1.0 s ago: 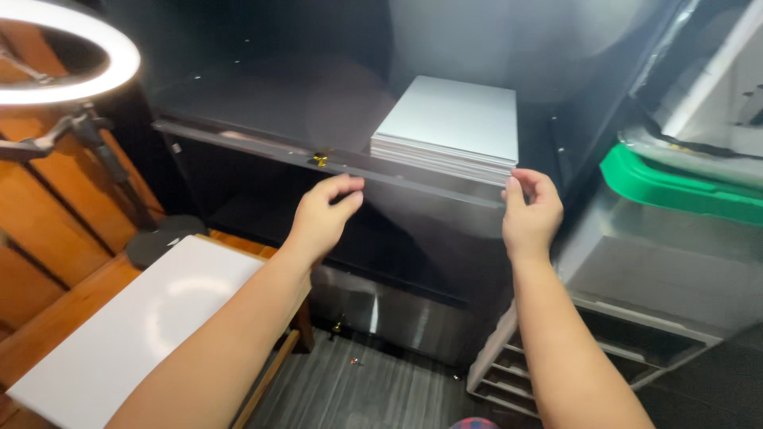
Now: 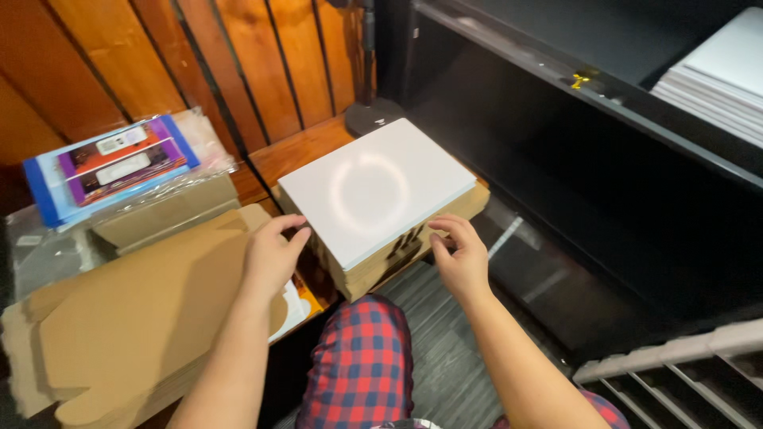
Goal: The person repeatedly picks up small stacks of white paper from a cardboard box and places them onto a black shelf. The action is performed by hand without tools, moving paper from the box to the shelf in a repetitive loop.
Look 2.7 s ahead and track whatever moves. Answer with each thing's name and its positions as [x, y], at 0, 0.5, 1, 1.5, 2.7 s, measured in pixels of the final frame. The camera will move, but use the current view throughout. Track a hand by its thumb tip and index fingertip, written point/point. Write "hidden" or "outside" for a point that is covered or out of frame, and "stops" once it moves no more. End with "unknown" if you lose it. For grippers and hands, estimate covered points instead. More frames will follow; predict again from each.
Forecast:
left hand: [306, 231]/[303, 220] [296, 190]/[275, 175] [295, 195]/[278, 176] [296, 197]/[280, 177] [278, 175]/[279, 169]
right hand: [433, 236]/[431, 225] [398, 245]/[396, 220] [401, 255]/[396, 221] stops

